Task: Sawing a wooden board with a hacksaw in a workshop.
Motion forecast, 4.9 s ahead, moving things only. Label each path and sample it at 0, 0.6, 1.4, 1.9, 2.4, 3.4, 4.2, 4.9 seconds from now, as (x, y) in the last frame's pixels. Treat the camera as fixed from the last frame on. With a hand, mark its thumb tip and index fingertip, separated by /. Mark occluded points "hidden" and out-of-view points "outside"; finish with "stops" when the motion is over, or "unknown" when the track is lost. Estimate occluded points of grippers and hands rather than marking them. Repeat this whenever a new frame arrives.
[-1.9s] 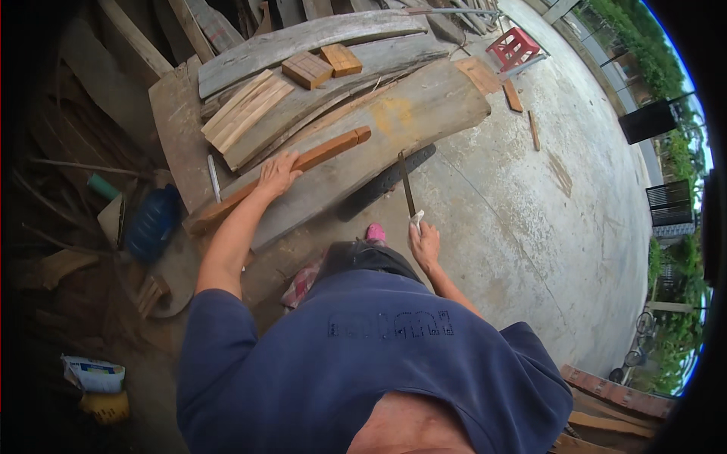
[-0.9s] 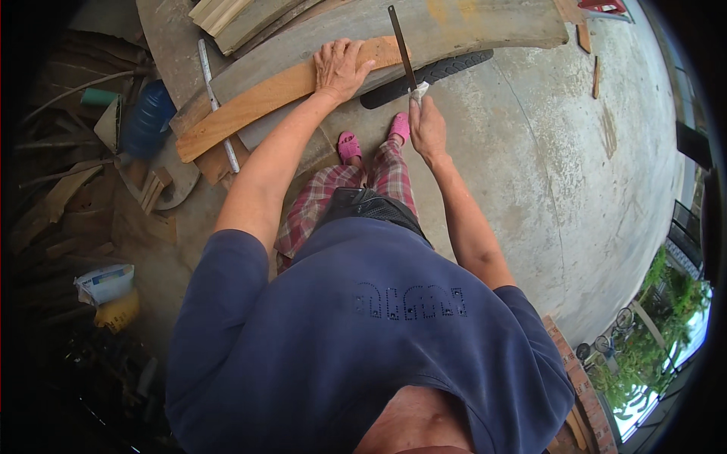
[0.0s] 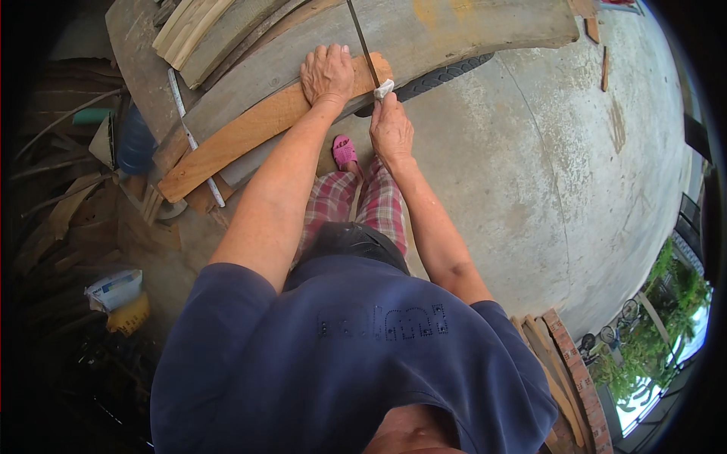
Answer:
hacksaw blade with cloth-wrapped grip: (367, 54) (402, 89) (368, 66) (374, 92) (374, 82) (367, 60) stops
left hand: (347, 50)/(338, 56) (363, 62)/(351, 60) (355, 57)/(347, 60) stops
right hand: (380, 111)/(388, 111) (403, 141)/(410, 140) (385, 117)/(394, 118) (389, 136)/(398, 135) (390, 133)/(398, 133) (385, 116)/(393, 118) stops

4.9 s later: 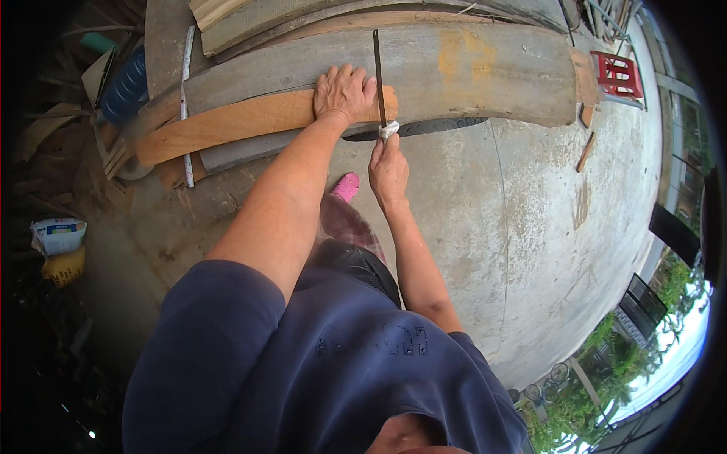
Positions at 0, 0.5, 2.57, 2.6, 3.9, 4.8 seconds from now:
hacksaw blade with cloth-wrapped grip: (381, 91) (380, 92) (377, 111) (378, 119) (381, 94) (379, 89)
right hand: (379, 149)/(386, 151) (378, 147)/(385, 147) (375, 163)/(383, 167) (375, 167)/(382, 170) (380, 143)/(390, 144) (378, 140)/(385, 143)

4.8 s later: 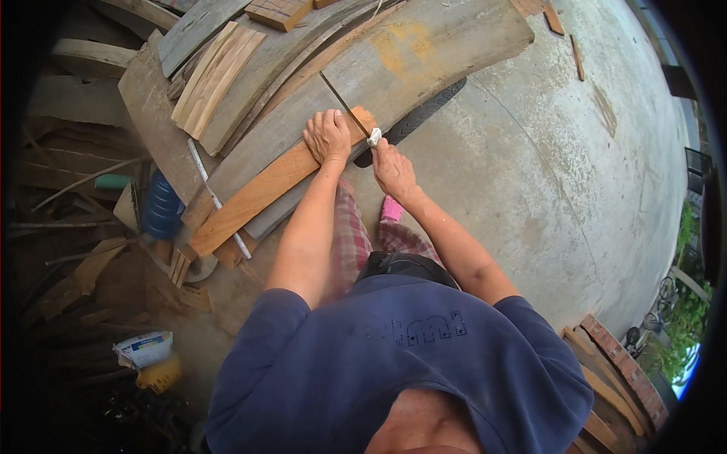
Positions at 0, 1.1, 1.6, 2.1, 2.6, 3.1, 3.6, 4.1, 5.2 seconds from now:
hacksaw blade with cloth-wrapped grip: (352, 113) (357, 132) (345, 110) (348, 117) (364, 141) (356, 128) (354, 130) (349, 116) (360, 131)
right hand: (375, 153)/(383, 152) (386, 175)/(389, 172) (374, 154)/(378, 150) (379, 158)/(383, 154) (392, 174)/(395, 171) (386, 165)/(390, 161) (381, 163)/(390, 162) (376, 154)/(385, 152) (384, 165)/(392, 163)

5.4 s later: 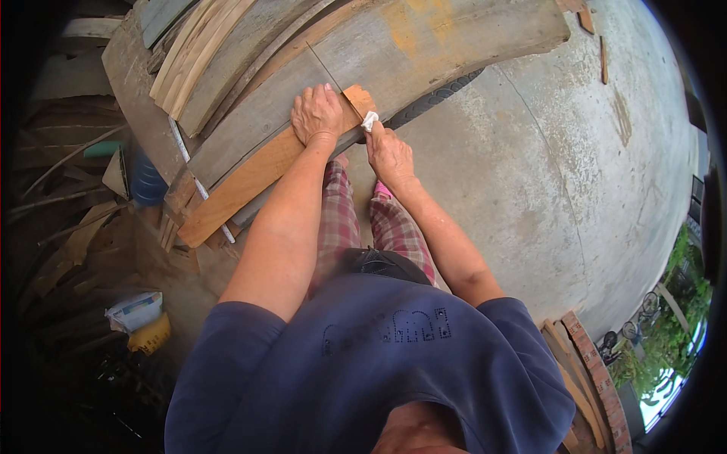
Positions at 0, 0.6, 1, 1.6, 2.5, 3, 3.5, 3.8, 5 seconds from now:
hacksaw blade with cloth-wrapped grip: (345, 94) (359, 118) (362, 115) (347, 89) (356, 106) (372, 123) (351, 91) (365, 112) (377, 127)
right hand: (371, 137)/(379, 135) (381, 163)/(390, 162) (384, 157)/(394, 157) (370, 134)/(380, 134) (380, 147)/(390, 145) (387, 160)/(395, 159) (375, 140)/(385, 139) (378, 148)/(386, 147) (389, 164)/(397, 163)

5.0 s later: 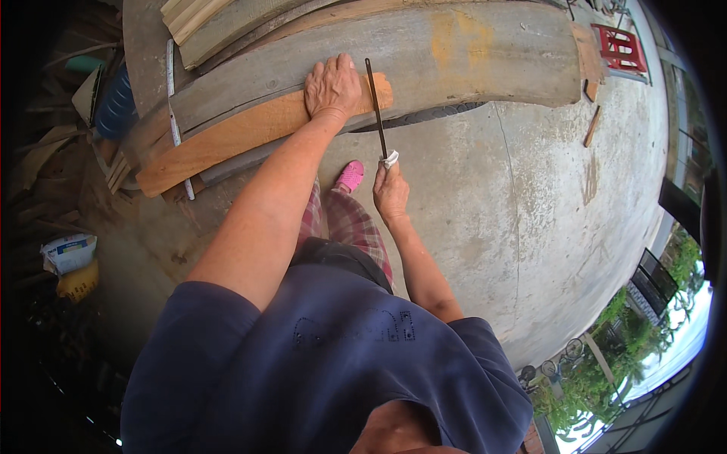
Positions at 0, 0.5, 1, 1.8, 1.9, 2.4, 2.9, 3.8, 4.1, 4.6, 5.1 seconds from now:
hacksaw blade with cloth-wrapped grip: (378, 121) (374, 102) (370, 75) (372, 80) (373, 82) (378, 107) (381, 123) (375, 87) (387, 142) (404, 105) (376, 100)
right hand: (379, 161)/(386, 162) (375, 147)/(382, 149) (374, 130)/(381, 132) (375, 134)/(382, 134) (376, 134)/(384, 134) (377, 148)/(386, 147) (381, 156)/(387, 156) (378, 139)/(386, 140) (389, 183)/(394, 177) (398, 158)/(406, 160) (384, 148)/(394, 154)

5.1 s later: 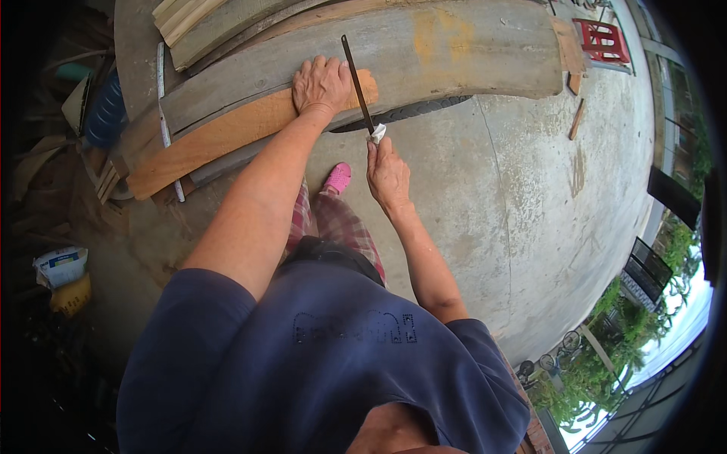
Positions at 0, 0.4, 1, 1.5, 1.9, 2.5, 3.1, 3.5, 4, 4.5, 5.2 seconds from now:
hacksaw blade with cloth-wrapped grip: (362, 98) (354, 67) (356, 79) (360, 86) (356, 76) (357, 86) (353, 74) (355, 83) (355, 74) (357, 95) (351, 76)
right hand: (371, 144)/(381, 149) (362, 115)/(373, 119) (362, 125)/(372, 127) (360, 136)/(368, 140) (363, 129)/(372, 131) (362, 134)/(371, 135) (360, 128)/(370, 130) (362, 135)/(370, 138) (358, 122)/(369, 124) (361, 143)/(371, 144) (359, 134)/(367, 135)

